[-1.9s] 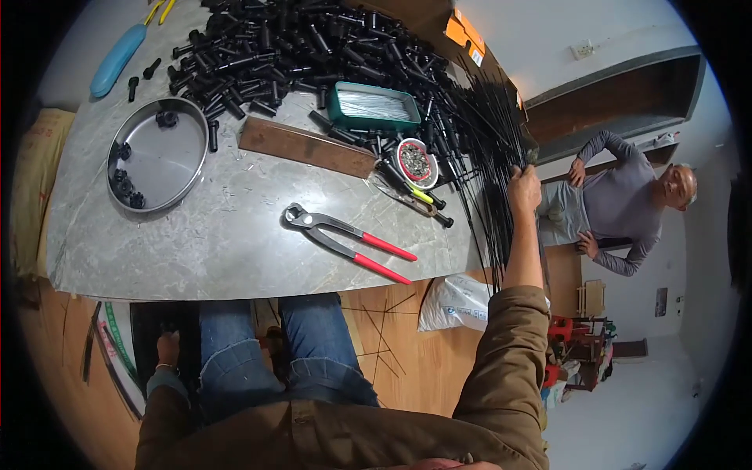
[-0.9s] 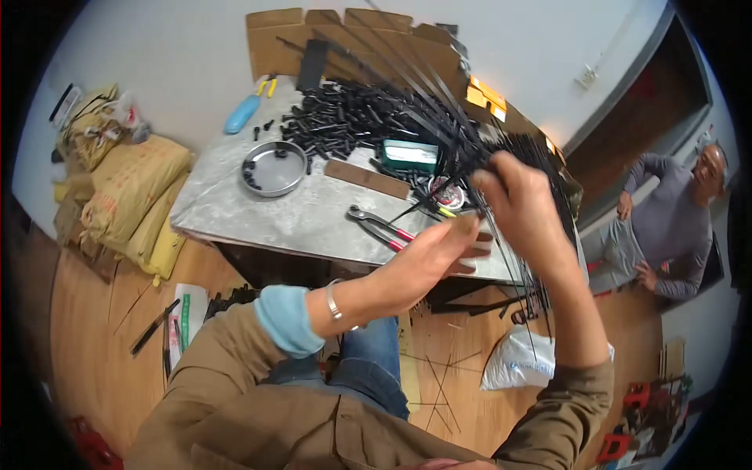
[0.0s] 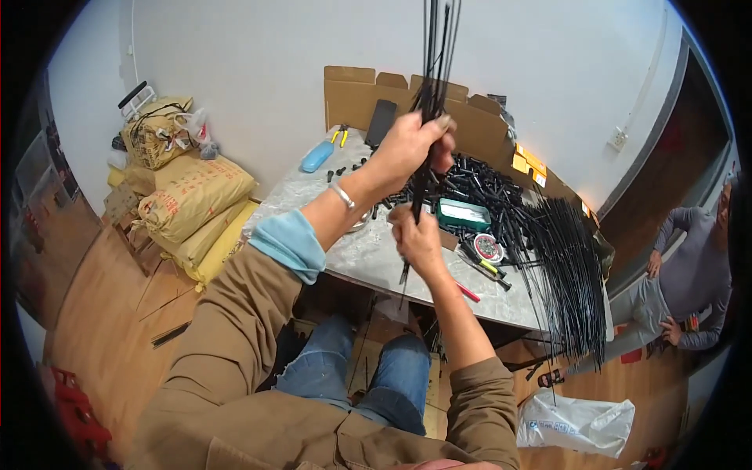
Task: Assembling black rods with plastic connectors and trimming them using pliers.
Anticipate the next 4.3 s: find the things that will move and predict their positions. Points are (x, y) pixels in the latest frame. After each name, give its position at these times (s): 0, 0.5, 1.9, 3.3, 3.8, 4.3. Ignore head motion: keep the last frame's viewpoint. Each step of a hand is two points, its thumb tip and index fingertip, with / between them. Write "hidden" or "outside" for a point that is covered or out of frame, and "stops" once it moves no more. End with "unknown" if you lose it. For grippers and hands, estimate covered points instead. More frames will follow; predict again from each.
bundle of black umbrella ribs: (428, 147) (416, 145) (414, 184) (407, 264) (412, 247) (408, 267)
red-handled pliers: (463, 289) (463, 289) (436, 275) (459, 274) stops
left hand: (448, 117)/(453, 132) (422, 135)/(435, 143) (427, 163)/(435, 160) (412, 290)/(420, 293) (408, 283)/(388, 245) (395, 307)/(414, 252)
right hand: (400, 208)/(393, 221) (394, 231)/(387, 243) (444, 290)/(451, 275) (443, 201)/(420, 194) (424, 215)/(413, 218) (404, 253)/(392, 248)

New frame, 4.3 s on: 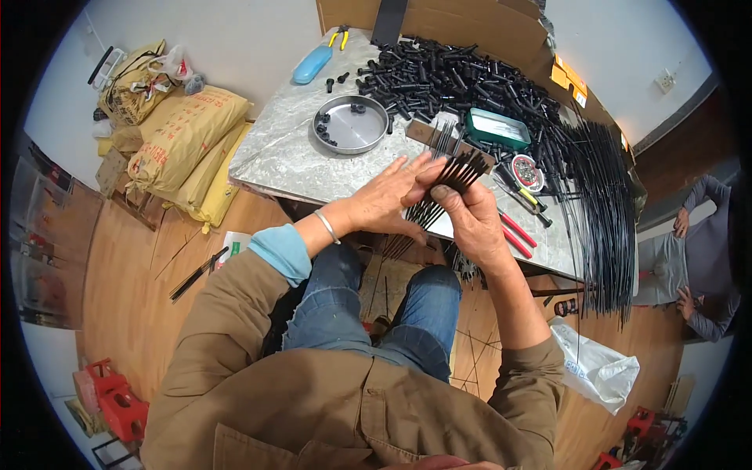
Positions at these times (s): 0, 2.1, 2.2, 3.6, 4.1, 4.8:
left hand: (420, 245)/(443, 176) (469, 153)/(477, 145) (471, 154)/(479, 146) (475, 143)/(485, 130) (475, 153)/(489, 144) (471, 160)/(481, 156)
right hand: (435, 189)/(419, 181) (454, 199)/(451, 186) (445, 205)/(445, 190) (434, 200)/(435, 196) (502, 162)/(503, 123) (495, 124)/(497, 120)

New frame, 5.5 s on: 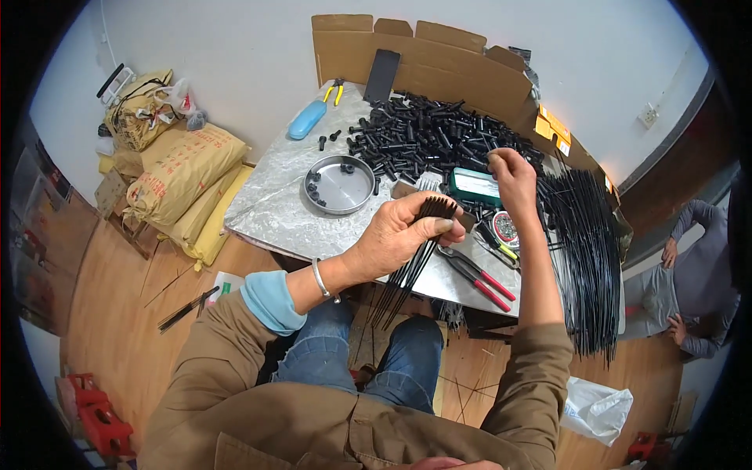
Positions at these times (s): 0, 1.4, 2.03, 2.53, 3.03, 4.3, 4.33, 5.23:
bundle of black umbrella ribs: (411, 258) (417, 264) (417, 263) (414, 260) (418, 265) (416, 276) (416, 274) (414, 269)
thin silver wire: (484, 159) (475, 220) (467, 217) (457, 213) (438, 205) (474, 243) (474, 243) (437, 266)
thin silver wire: hidden hidden hidden hidden hidden (475, 180) (475, 180) (439, 199)
left hand: (447, 224)/(458, 214) (455, 227)/(466, 219) (455, 243)/(464, 232) (449, 240)/(452, 231) (412, 297)/(430, 246) (410, 305)/(423, 249) (410, 305)/(423, 249) (408, 311)/(425, 251)
right hand: (491, 162)/(490, 160) (492, 225)/(487, 213) (479, 223)/(480, 216) (447, 220)/(463, 205) (442, 208)/(448, 206) (485, 177)/(486, 177) (487, 177)/(488, 176) (454, 203)/(454, 200)

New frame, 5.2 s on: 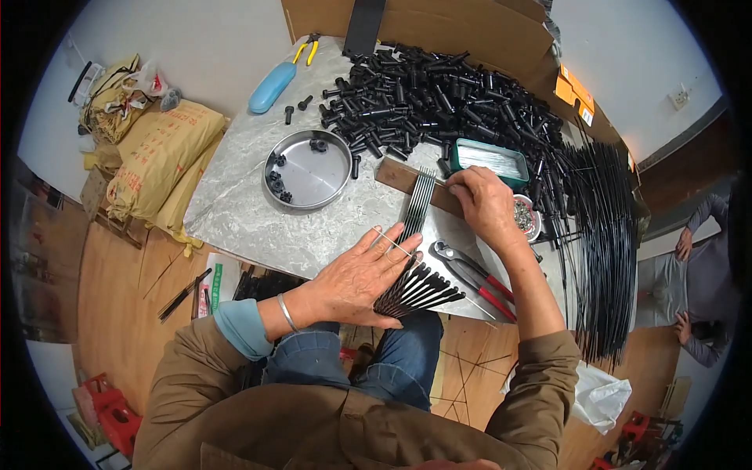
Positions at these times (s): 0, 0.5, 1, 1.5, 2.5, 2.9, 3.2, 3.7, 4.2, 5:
bundle of black umbrella ribs: (405, 276) (404, 277) (403, 282) hidden hidden (411, 288) (409, 286) (407, 291) stops
thin silver wire: (435, 273) (432, 280) (438, 280) hidden hidden (471, 275) (464, 269) (466, 273) (465, 284) (470, 285)
thin silver wire: (439, 181) (431, 178) (433, 177) (435, 178) (446, 182) (483, 157) hidden hidden hidden hidden
thin silver wire: hidden hidden hidden hidden hidden hidden hidden (480, 154) (448, 184) (443, 184)
right hand: (459, 187)/(459, 183) (447, 180)/(450, 176) (445, 179)/(445, 174) (448, 180)/(447, 173) (464, 183)/(463, 177) (497, 156)/(500, 153) (489, 158)/(493, 154) (494, 155)/(495, 153) (472, 191)/(468, 185) (462, 183)/(458, 176)

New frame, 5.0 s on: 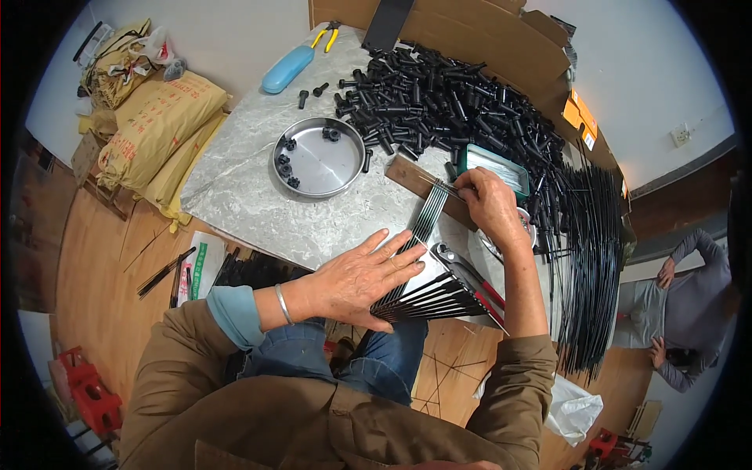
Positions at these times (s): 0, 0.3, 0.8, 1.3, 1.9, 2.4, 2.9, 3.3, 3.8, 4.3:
bundle of black umbrella ribs: (407, 291) (405, 291) (406, 291) (407, 293) (426, 219) (344, 296) (338, 380) (441, 289) (360, 322) (398, 372)
thin silver wire: (468, 289) (471, 293) (475, 295) (476, 294) (431, 344) (394, 380) (387, 390) (378, 366) (364, 326) (407, 369)
thin silver wire: (449, 188) (447, 187) (445, 185) (441, 182) hidden hidden (393, 389) (383, 363) (367, 320) (413, 365)
left hand: (388, 329)/(421, 266) (390, 328)/(421, 265) (390, 329)/(421, 264) (390, 329)/(422, 264) (392, 322)/(430, 303) (299, 323)/(295, 314) (340, 389)/(331, 393) (433, 320)/(438, 311) (355, 367)/(363, 361) (412, 382)/(414, 377)
right hand: (468, 190)/(465, 182) (465, 190)/(462, 184) (459, 185)/(459, 174) (465, 183)/(464, 175) (423, 242)/(417, 214) (379, 359)/(372, 359) (361, 371)/(363, 354) (358, 350)/(360, 316) (323, 387)/(319, 370) (413, 362)/(405, 340)

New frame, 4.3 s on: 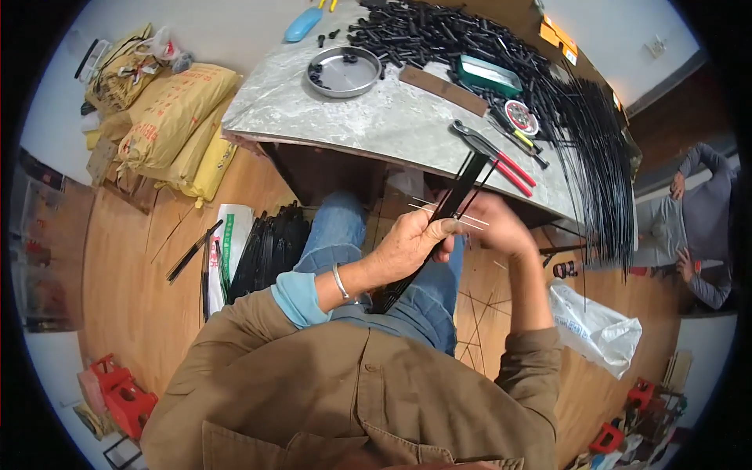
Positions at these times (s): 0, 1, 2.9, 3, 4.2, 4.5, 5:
bundle of black umbrella ribs: (441, 223) (412, 270) (416, 246) (417, 246) (414, 253) (418, 253) (402, 269)
thin silver wire: (449, 217) (430, 213) (435, 201) (435, 202) (433, 205) (436, 202) (432, 207)
thin silver wire: (454, 211) (432, 207) (436, 195) stops
black plastic connector: hidden hidden (426, 59) (426, 58) (433, 56) (455, 83) (382, 166)
left hand: (456, 223)/(457, 233) (434, 221)/(439, 216) (423, 65)/(414, 58) (423, 65)/(415, 58) (423, 54)/(425, 51) (460, 106)/(464, 102) (409, 176)/(411, 171)
right hand: (453, 222)/(441, 212) (459, 219)/(460, 218) (422, 210)/(406, 208) (422, 210)/(406, 208) (423, 213)/(411, 211) (429, 208)/(417, 212) (417, 215)/(406, 220)

